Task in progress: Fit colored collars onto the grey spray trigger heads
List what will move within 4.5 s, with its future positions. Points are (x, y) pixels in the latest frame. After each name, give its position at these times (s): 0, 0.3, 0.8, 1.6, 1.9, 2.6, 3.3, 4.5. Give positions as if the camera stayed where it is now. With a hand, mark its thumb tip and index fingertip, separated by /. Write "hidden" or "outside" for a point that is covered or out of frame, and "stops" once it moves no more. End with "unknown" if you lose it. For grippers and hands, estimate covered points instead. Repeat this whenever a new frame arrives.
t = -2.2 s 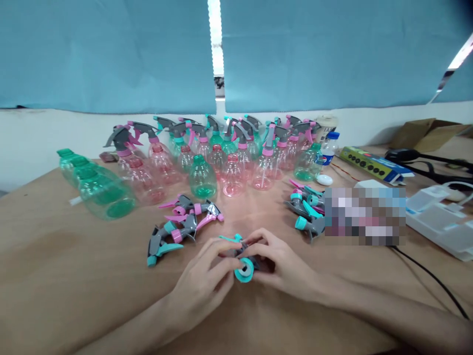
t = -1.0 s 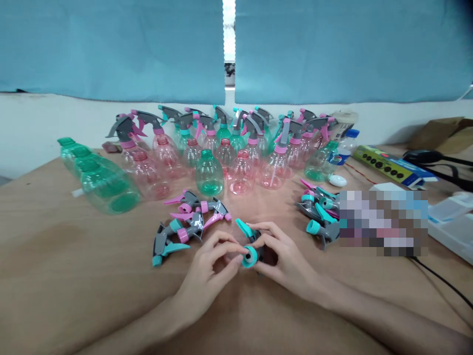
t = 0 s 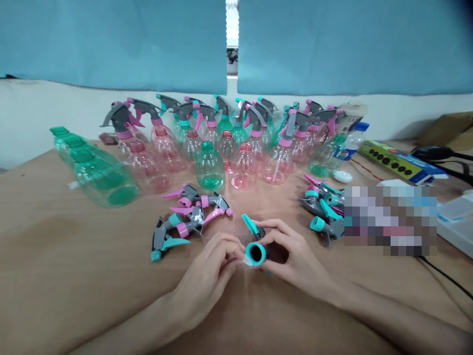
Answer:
small white gasket disc: (246, 259) (241, 252) (240, 249) (233, 243) (235, 247) (250, 259) (253, 258) (254, 264)
left hand: (234, 258)/(242, 265) (237, 256)/(245, 249) (238, 252)/(241, 255) (238, 243)/(237, 237) (238, 245)/(239, 249) (243, 256)/(251, 257) (247, 262)/(248, 261) (251, 276)/(260, 276)
right hand: (260, 259)/(257, 252) (259, 258)/(257, 250) (257, 262)/(257, 253) (255, 261)/(255, 251) (255, 260)/(255, 250) (257, 260)/(254, 250) (254, 269)/(252, 255) (253, 270)/(251, 259)

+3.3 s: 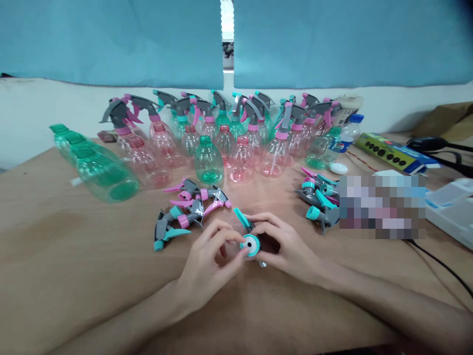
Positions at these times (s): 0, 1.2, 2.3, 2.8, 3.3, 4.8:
grey spray head with teal collar: (251, 239) (251, 240) (253, 238) (255, 237) (256, 234) (298, 190)
small white gasket disc: (250, 245) (252, 249) (253, 244) (254, 242) (257, 239) (289, 191)
left hand: (245, 248)/(245, 247) (248, 260)/(256, 259) (244, 260)/(251, 247) (247, 260)/(255, 241) (251, 264)/(257, 240) (235, 242)/(245, 237)
right hand: (251, 255)/(250, 243) (250, 256)/(249, 245) (252, 252)/(251, 241) (254, 248)/(251, 239) (253, 248)/(249, 237) (298, 194)/(294, 183)

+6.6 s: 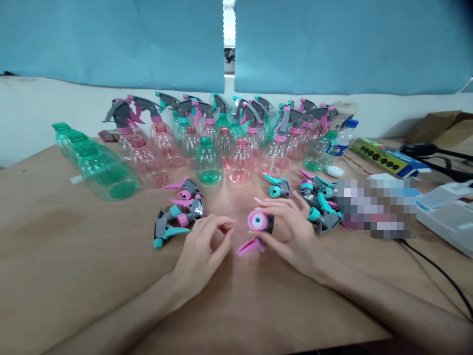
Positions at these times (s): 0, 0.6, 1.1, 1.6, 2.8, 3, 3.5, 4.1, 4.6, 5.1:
grey spray head with pink collar: (259, 228) (255, 233) (253, 230) (254, 233) (252, 233) (253, 233) (253, 238) (255, 226) (257, 218) (262, 210)
small white gasket disc: (257, 220) (258, 231) (253, 233) (255, 238) (250, 241) (251, 241) (247, 246) (236, 231) (219, 215) (225, 222)
left hand: (229, 232)/(234, 228) (236, 245)/(241, 243) (241, 253)/(249, 241) (243, 253)/(253, 240) (238, 239)/(248, 241) (241, 242)/(250, 244) (244, 245)/(242, 250) (232, 234)/(234, 232) (220, 217)/(221, 224) (231, 226)/(234, 223)
right hand: (260, 226)/(262, 213) (258, 238)/(252, 223) (257, 237)/(251, 228) (254, 243)/(254, 238) (248, 244)/(246, 236) (248, 244)/(245, 236) (247, 251)/(243, 240) (252, 235)/(250, 223) (253, 230)/(253, 215) (257, 221)/(258, 207)

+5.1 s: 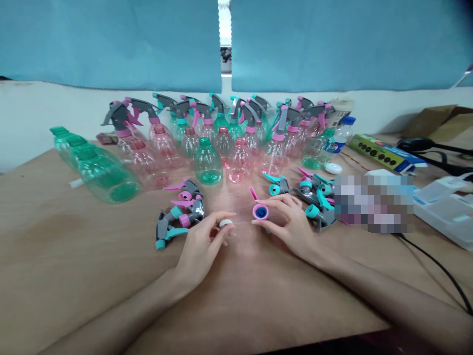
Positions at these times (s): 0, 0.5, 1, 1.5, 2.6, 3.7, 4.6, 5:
grey spray head with pink collar: (261, 210) (265, 204) (252, 224) (249, 235) (254, 233) (255, 228) stops
small white gasket disc: (225, 223) (235, 229) (240, 229) (245, 236) (251, 241) (252, 236) stops
left hand: (231, 226)/(234, 223) (232, 231)/(238, 231) (236, 232)/(236, 234) (240, 236)/(239, 240) (244, 259)/(255, 246) (246, 254)/(257, 245) (252, 250)/(259, 242) (247, 244)/(251, 236)
right hand: (256, 221)/(257, 207) (261, 214)/(262, 202) (250, 236)/(248, 221) (244, 252)/(241, 230) (248, 250)/(242, 233) (251, 243)/(243, 230) stops

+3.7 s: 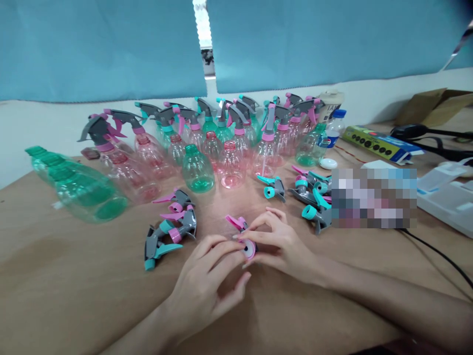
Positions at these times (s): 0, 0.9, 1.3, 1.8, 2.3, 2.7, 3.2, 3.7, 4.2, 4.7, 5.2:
grey spray head with pink collar: (248, 243) (247, 242) (246, 242) (243, 244) (244, 240) (247, 238) (256, 219) (263, 209) (294, 179) (289, 180) (288, 182)
small white gasket disc: (248, 248) (250, 248) (248, 247) (245, 249) (246, 244) (248, 242) (255, 221) (262, 210) (290, 181) hidden hidden
left hand: (242, 270)/(252, 260) (247, 264)/(255, 255) (242, 259)/(246, 249) (241, 268)/(251, 251) (239, 269)/(251, 250) (230, 259)/(240, 245) (222, 246)/(233, 245) (222, 247)/(232, 245) (223, 252)/(235, 249) (225, 254)/(236, 250) (208, 237)/(201, 225)
right hand: (247, 256)/(237, 241) (246, 258)/(237, 242) (246, 258)/(237, 243) (245, 259)/(236, 244) (246, 257)/(236, 240) (247, 252)/(241, 237) (253, 233)/(251, 218) (261, 217)/(259, 204) (290, 185)/(288, 172) (279, 202)/(272, 195) (260, 230)/(255, 229)

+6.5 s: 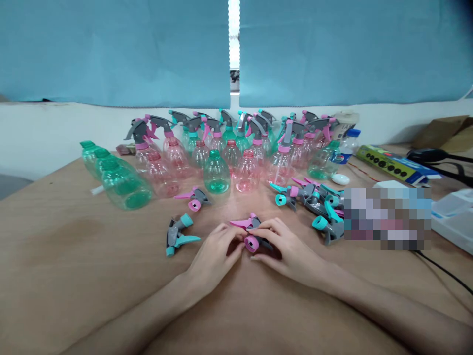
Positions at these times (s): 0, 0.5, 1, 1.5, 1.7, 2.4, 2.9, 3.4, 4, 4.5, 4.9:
grey spray head with pink collar: (254, 238) (260, 240) (261, 235) (262, 235) (260, 236) (260, 237) (262, 241) (263, 235) (264, 230) (262, 236) (264, 243)
small white gasket disc: (251, 245) (258, 244) (260, 240) (261, 241) (261, 242) (259, 245) (258, 249) (254, 245) (250, 236) (250, 238) (267, 250)
left hand: (243, 244)/(250, 241) (246, 247)/(251, 241) (250, 258)/(259, 243) (253, 262)/(262, 241) (254, 262)/(264, 243) (255, 255)/(263, 250) (251, 251)/(258, 252) (246, 245)/(252, 251) (242, 240)/(248, 237) (237, 242)/(253, 241) (253, 267)/(271, 256)
right hand: (257, 257)/(248, 236) (258, 252)/(255, 239) (258, 252)/(255, 234) (259, 254)/(255, 236) (258, 256)/(255, 238) (259, 255)/(256, 241) (256, 260)/(252, 245) (258, 253)/(257, 237) (261, 247)/(259, 231) (258, 257)/(257, 237) (260, 269)/(256, 242)

